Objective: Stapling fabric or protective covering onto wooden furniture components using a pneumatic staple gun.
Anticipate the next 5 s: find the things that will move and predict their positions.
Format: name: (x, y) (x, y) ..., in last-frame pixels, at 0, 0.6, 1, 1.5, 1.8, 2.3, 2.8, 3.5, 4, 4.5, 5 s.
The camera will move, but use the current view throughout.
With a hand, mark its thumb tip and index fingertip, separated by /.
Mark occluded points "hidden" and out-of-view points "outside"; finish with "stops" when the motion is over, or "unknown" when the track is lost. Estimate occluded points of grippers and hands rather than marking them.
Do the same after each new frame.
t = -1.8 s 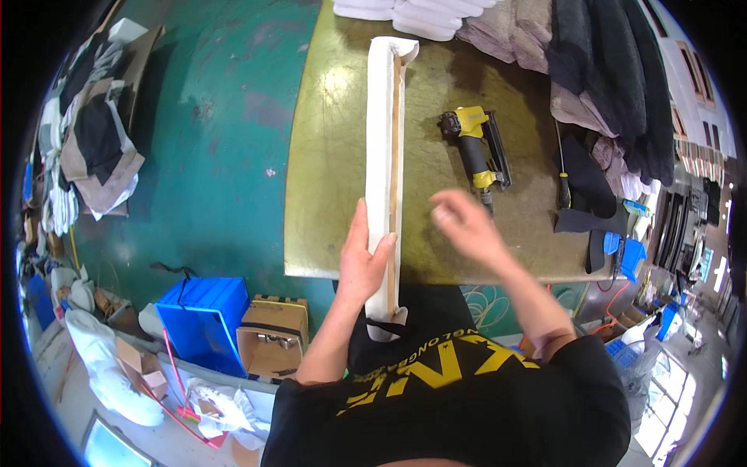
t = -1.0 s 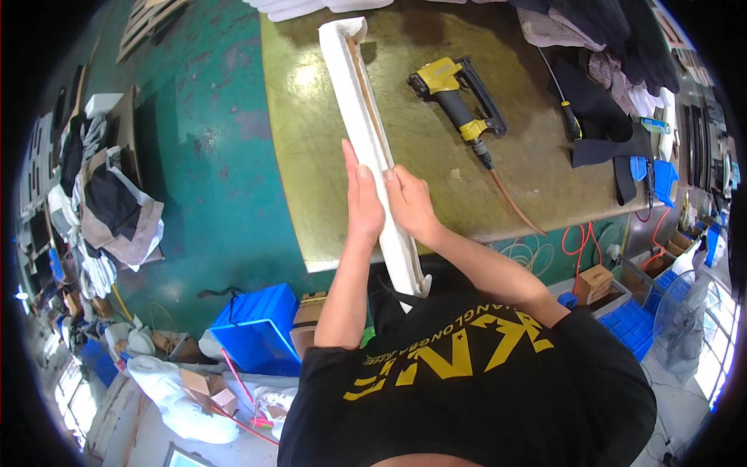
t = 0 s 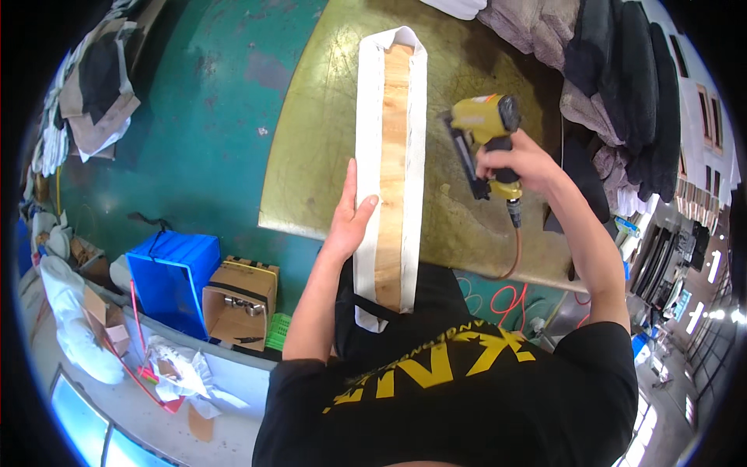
wooden board wrapped in white fabric: (392, 175) (396, 161) (397, 164) (401, 163) (401, 170) (401, 165) (400, 171) (399, 164) (390, 157) (422, 191) (430, 175)
yellow and black pneumatic staple gun: (488, 140) (411, 188) (413, 191) (414, 192) (412, 223) (410, 212) (407, 265) (399, 292) (407, 179) (508, 188) (510, 198)
left hand: (372, 197)/(351, 162) (387, 201)/(357, 158) (363, 197)/(366, 176) (376, 226)/(357, 189) (383, 231)/(358, 188) (357, 231)/(365, 214) (380, 259)/(357, 213) (384, 286)/(357, 232) (369, 270)/(344, 226) (350, 210)/(355, 174) (314, 186)/(301, 172)
right hand: (481, 157)/(478, 149) (435, 207)/(429, 190) (435, 214)/(428, 195) (435, 211)/(426, 194) (435, 239)/(423, 222) (425, 232)/(425, 216) (428, 277)/(421, 261) (423, 298)/(417, 284) (409, 221)/(405, 171) (497, 214)/(521, 179) (351, 196)/(339, 175)

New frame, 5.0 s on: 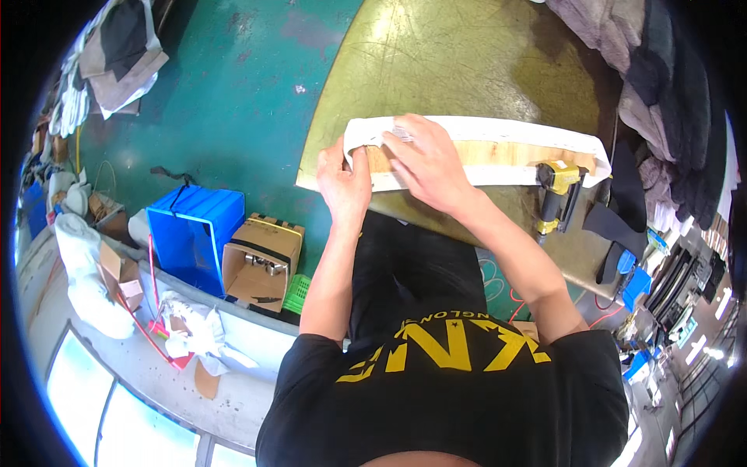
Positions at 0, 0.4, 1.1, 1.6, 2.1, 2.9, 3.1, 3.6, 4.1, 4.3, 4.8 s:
wooden board wrapped in white fabric: (484, 153) (483, 154) (489, 155) (453, 132) (461, 169) (461, 134) (462, 143) (465, 151) (479, 150) (502, 153) (534, 163)
yellow and black pneumatic staple gun: (559, 193) (559, 193) (558, 186) (483, 159) (406, 138) (413, 176) (416, 192) (400, 206) (560, 228) (577, 233) (577, 233)
left hand: (358, 149)/(345, 134) (374, 158)/(359, 138) (388, 160)/(354, 136) (412, 166)/(384, 137) (419, 170)/(400, 147) (381, 202)/(381, 182) (381, 202)/(380, 184) (376, 203)/(376, 190) (385, 176)/(374, 153) (445, 134)/(434, 102) (437, 229)/(411, 214)
right hand: (399, 165)/(389, 141) (391, 166)/(376, 145) (541, 212)/(574, 186) (497, 194)/(502, 177) (433, 161)/(431, 140) (441, 187)/(439, 171) (443, 204)/(440, 185) (431, 214)/(433, 195) (550, 253)/(561, 232) (540, 225)/(549, 209) (553, 174)/(538, 151)

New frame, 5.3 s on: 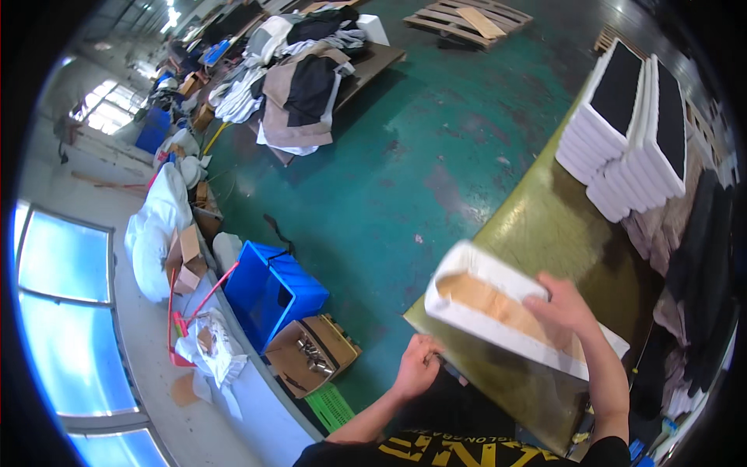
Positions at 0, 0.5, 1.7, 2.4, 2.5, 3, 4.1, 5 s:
wooden board wrapped in white fabric: (525, 318) (523, 323) (534, 338) (537, 336) (538, 339) (526, 312) (518, 332) (519, 315)
yellow and black pneumatic staple gun: (582, 430) (582, 430) (582, 430) (600, 406) (601, 408) (529, 323) (488, 302) (466, 327)
left hand: (432, 358)/(440, 351) (433, 329)/(423, 313) (476, 311)/(469, 285) (478, 307)/(472, 283) (480, 309)/(475, 285) (483, 310)/(479, 285) (462, 327)/(464, 311) (449, 337)/(451, 327)
right hand: (525, 304)/(536, 293) (511, 320)/(514, 295) (554, 377)/(565, 362) (585, 412)/(608, 402) (589, 416)/(608, 404) (535, 349)/(541, 332) (506, 324)/(514, 314) (489, 347)/(491, 333)

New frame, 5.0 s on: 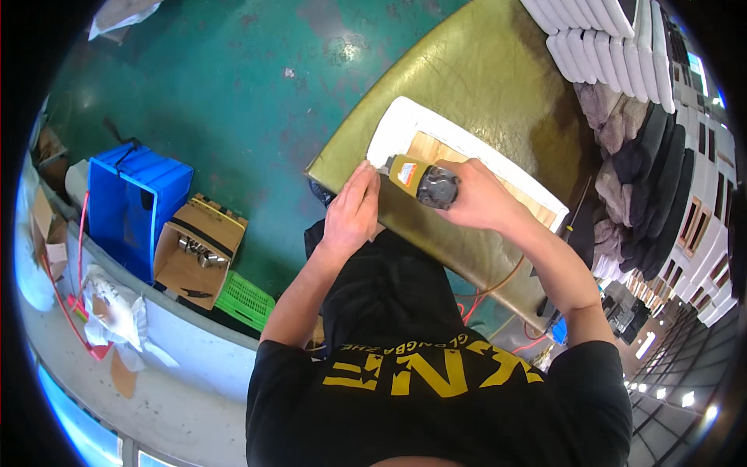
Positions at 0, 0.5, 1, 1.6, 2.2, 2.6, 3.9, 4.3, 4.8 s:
wooden board wrapped in white fabric: (469, 159) (480, 155) (486, 181) (491, 169) (476, 179) (482, 184) stops
yellow and black pneumatic staple gun: (420, 181) (435, 164) (458, 203) (528, 252) (532, 272) (532, 272) (532, 272) (532, 272) (533, 262)
black fabric strip: hidden hidden hidden (577, 228) (565, 244) (571, 220) (485, 191) (497, 184) (493, 184)
left hand: (371, 189)/(374, 176) (366, 187)/(374, 170) (374, 189)/(376, 167) (453, 175)/(472, 134) (448, 199)/(490, 162) (552, 257)/(585, 248) (453, 166)/(443, 150) (506, 225)/(530, 207) (510, 235)/(528, 210)
right hand: (440, 203)/(437, 183) (443, 193)/(442, 174) (459, 222)/(461, 195) (489, 269)/(515, 257) (575, 253)/(577, 254) (572, 270)/(578, 266) (533, 215)/(545, 212) (533, 211)/(550, 204) (531, 265)/(548, 260)

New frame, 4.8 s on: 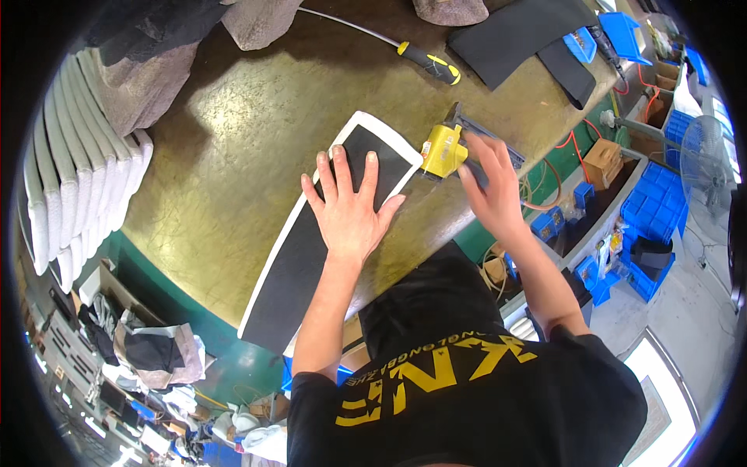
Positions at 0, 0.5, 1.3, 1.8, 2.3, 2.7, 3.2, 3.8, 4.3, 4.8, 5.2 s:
wooden board wrapped in white fabric: (321, 224) (321, 224) (321, 224) (321, 224) (321, 224) (321, 224) (325, 247) (323, 249) (322, 246) (299, 220) (299, 220)
yellow and black pneumatic staple gun: (465, 154) (480, 165) (423, 134) (475, 194) (448, 194) (475, 184) (334, 308) (304, 304) (352, 324) (394, 311) (476, 207)
black fabric strip: (313, 239) (313, 245) (316, 253) (316, 241) (311, 249) (330, 236) (328, 248) (324, 251) (321, 248) (295, 202) (295, 202)
left hand: (399, 194)/(370, 153) (404, 190)/(379, 150) (407, 190)/(386, 150) (406, 193)/(405, 157) (400, 193)/(399, 158) (293, 279)/(266, 268) (275, 304)/(261, 294) (273, 304)/(265, 291) (268, 309)/(254, 303) (343, 317)/(377, 311) (474, 237)/(473, 233)
right hand: (460, 173)/(467, 137) (490, 191)/(486, 155) (423, 170)/(433, 164) (468, 225)/(473, 213) (455, 222)/(452, 191) (462, 229)/(475, 206) (328, 341)/(329, 325) (303, 335)/(303, 322) (347, 350)/(344, 324) (390, 358)/(385, 343) (535, 200)/(525, 182)

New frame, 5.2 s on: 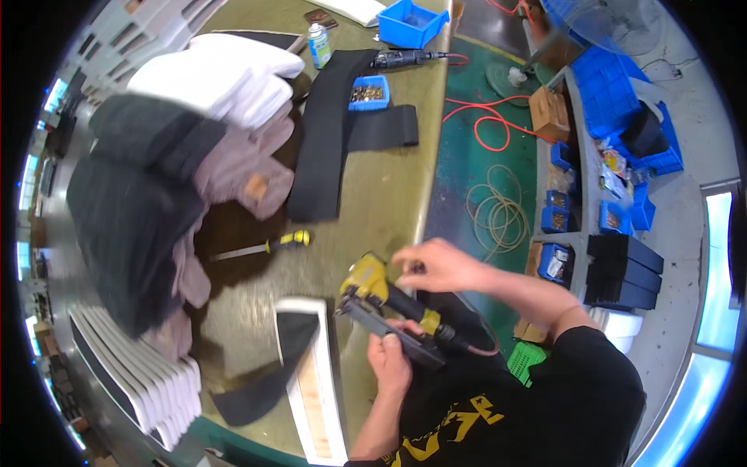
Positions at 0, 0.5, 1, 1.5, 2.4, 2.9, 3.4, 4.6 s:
yellow and black pneumatic staple gun: (388, 306) (346, 271) (335, 296) (336, 295) (332, 315) (400, 283) (400, 380) (355, 399)
black fabric strip: (274, 379) (274, 379) (274, 379) (274, 379) (274, 379) (274, 379) (274, 379) (325, 392)
strip of staples: hidden hidden (410, 38) outside hidden hidden hidden hidden
left hand: (389, 331)/(402, 324) (363, 278)/(342, 274) (340, 294)/(333, 294) (326, 297)/(334, 298) (395, 315)/(358, 311) (426, 345)/(407, 327) (399, 417)/(374, 402) (345, 432)/(323, 430)
right hand: (402, 276)/(397, 264) (493, 72)/(416, 35) (424, 33)/(418, 32) (431, 3)/(430, 2) (372, 337)/(349, 319) (401, 254)/(398, 279) (421, 364)/(415, 360) (371, 418)/(371, 412)

